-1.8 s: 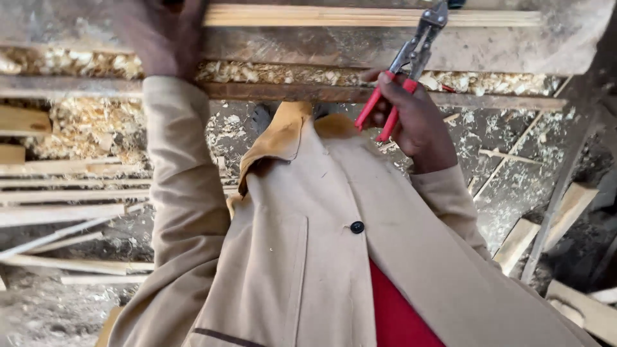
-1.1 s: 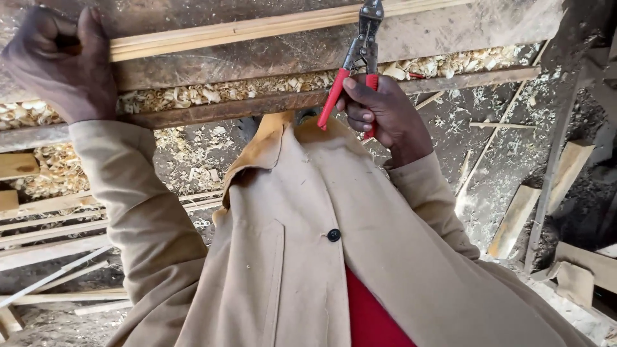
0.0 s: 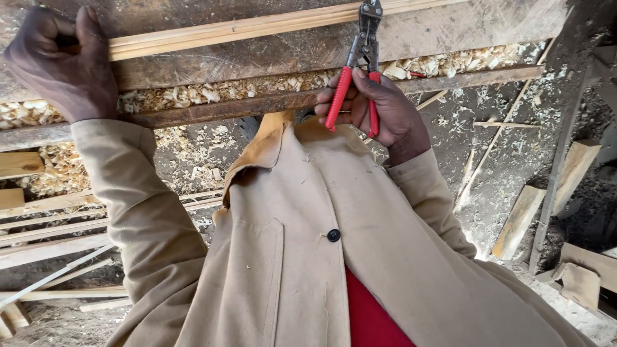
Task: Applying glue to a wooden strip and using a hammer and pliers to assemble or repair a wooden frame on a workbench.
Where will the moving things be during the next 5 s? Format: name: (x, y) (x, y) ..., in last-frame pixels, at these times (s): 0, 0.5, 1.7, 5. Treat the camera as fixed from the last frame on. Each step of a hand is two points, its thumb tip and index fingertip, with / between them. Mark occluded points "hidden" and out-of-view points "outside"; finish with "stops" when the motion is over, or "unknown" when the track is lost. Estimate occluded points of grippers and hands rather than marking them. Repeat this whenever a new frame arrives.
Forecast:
thin wooden strip with mitred end: (217, 33) (218, 30) (214, 35) (201, 46)
red-handled cutting pliers: (362, 63) (364, 61) (367, 76) (425, 49)
left hand: outside/(76, 51) outside/(78, 49) (80, 6)/(82, 50) (66, 18)/(77, 47)
right hand: (356, 73)/(331, 84) (358, 62)/(351, 86) (367, 103)/(356, 115) (442, 45)/(427, 64)

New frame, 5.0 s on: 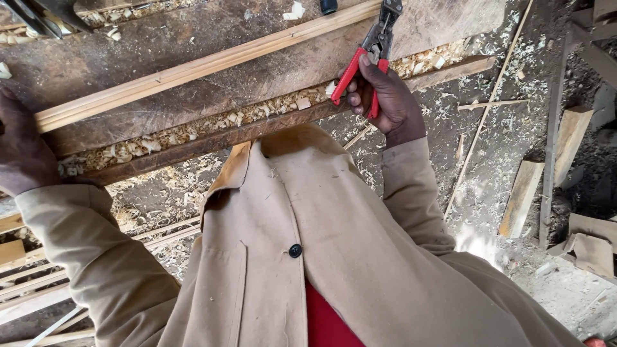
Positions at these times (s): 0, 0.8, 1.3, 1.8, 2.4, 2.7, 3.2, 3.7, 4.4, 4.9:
thin wooden strip with mitred end: (145, 88) (151, 83) (169, 82) (188, 106) outside outside outside outside outside outside
red-handled cutting pliers: (372, 53) (376, 50) (412, 46) outside stops
left hand: outside/(16, 113) outside/(17, 104) (13, 93)/(25, 115) (42, 144)/(61, 146) outside outside outside outside outside outside
right hand: (361, 60)/(354, 78) (385, 45)/(368, 63) (450, 42)/(439, 71) (359, 56)/outside (18, 167)/(65, 163) outside outside unknown

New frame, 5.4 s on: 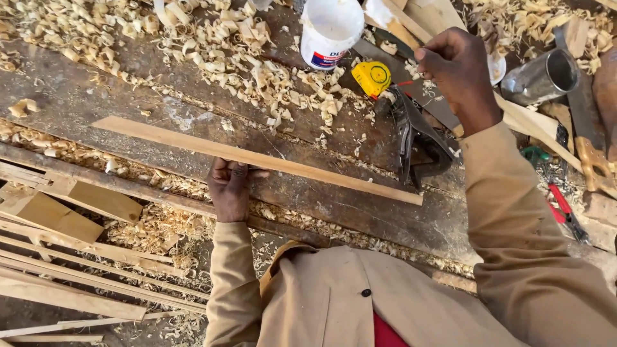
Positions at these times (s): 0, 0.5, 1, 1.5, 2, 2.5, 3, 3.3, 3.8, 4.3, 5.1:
thin wooden strip with mitred end: (262, 161) (245, 155) (241, 154) (263, 159) (277, 163) (281, 166) (278, 165) (278, 167) (299, 166) (335, 174) (336, 177)
small wooden glue spreader stick: (399, 31) (336, 170) (350, 178) (384, 188) (413, 201) (439, 212) (452, 218) (460, 220) (451, 214) (397, 201) (345, 178)
left hand: (246, 161)/(246, 154) (242, 160)/(241, 159) (242, 160)/(240, 159) (236, 160)/(233, 158) (245, 159)/(239, 149) (242, 162)/(235, 151) (240, 162)/(231, 152) (239, 163)/(229, 154) (291, 173)/(289, 166) (333, 181)/(334, 178) (333, 181)/(335, 181)
right hand: (416, 53)/(423, 55) (358, 176)/(362, 169) (372, 184)/(376, 187) (406, 199)/(409, 205) (436, 218)/(437, 224) (457, 229)/(455, 236) (471, 235)/(466, 242) (478, 237)/(474, 244) (469, 236)/(474, 240) (417, 214)/(421, 215) (372, 186)/(373, 186)

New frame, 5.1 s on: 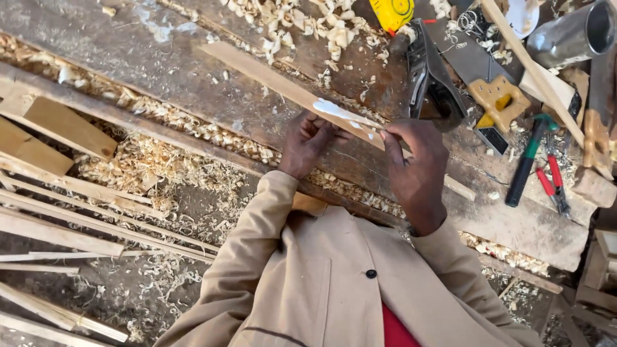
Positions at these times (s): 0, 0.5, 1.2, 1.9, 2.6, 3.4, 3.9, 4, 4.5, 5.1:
thin wooden strip with mitred end: (339, 118) (332, 116) (326, 109) (330, 113) (341, 113) (339, 113) (340, 117) (330, 114) (350, 118) (340, 119)
small wooden glue spreader stick: (353, 117) (309, 86) (270, 68) (333, 103) (391, 126) (436, 155) (434, 162) (434, 163) (451, 180) (461, 193)
right hand: (383, 129)/(384, 129) (349, 104)/(345, 99) (317, 85)/(308, 77) (367, 122)/(363, 115) (431, 145)/(424, 133) (475, 168)/(468, 159) unknown

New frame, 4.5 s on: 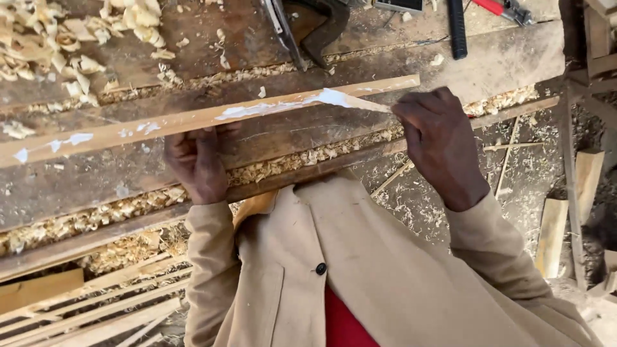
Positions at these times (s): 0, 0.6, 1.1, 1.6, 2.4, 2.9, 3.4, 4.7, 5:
thin wooden strip with mitred end: (207, 118) (205, 120) (201, 123) (217, 120) (219, 122) (217, 121) (222, 120) stops
small wooden glue spreader stick: (360, 103) (385, 103) (385, 108) (387, 115) (429, 105) (435, 102) (425, 105) (430, 107) (403, 115)
left hand: (204, 124)/(207, 123) (203, 121)/(203, 126) (192, 137)/(190, 133) (211, 125)/(208, 153) (212, 127)/(207, 156) (212, 125)/(212, 149) (219, 121)/(218, 137) (221, 126)/(220, 155) (220, 129)/(223, 138)
right hand: (399, 111)/(390, 112) (411, 134)/(406, 131) (404, 145)/(401, 142) (407, 146)/(403, 142) (426, 137)/(432, 130) (430, 137)/(437, 124) (421, 140)/(426, 127) (427, 138)/(431, 125) (407, 149)/(411, 135)

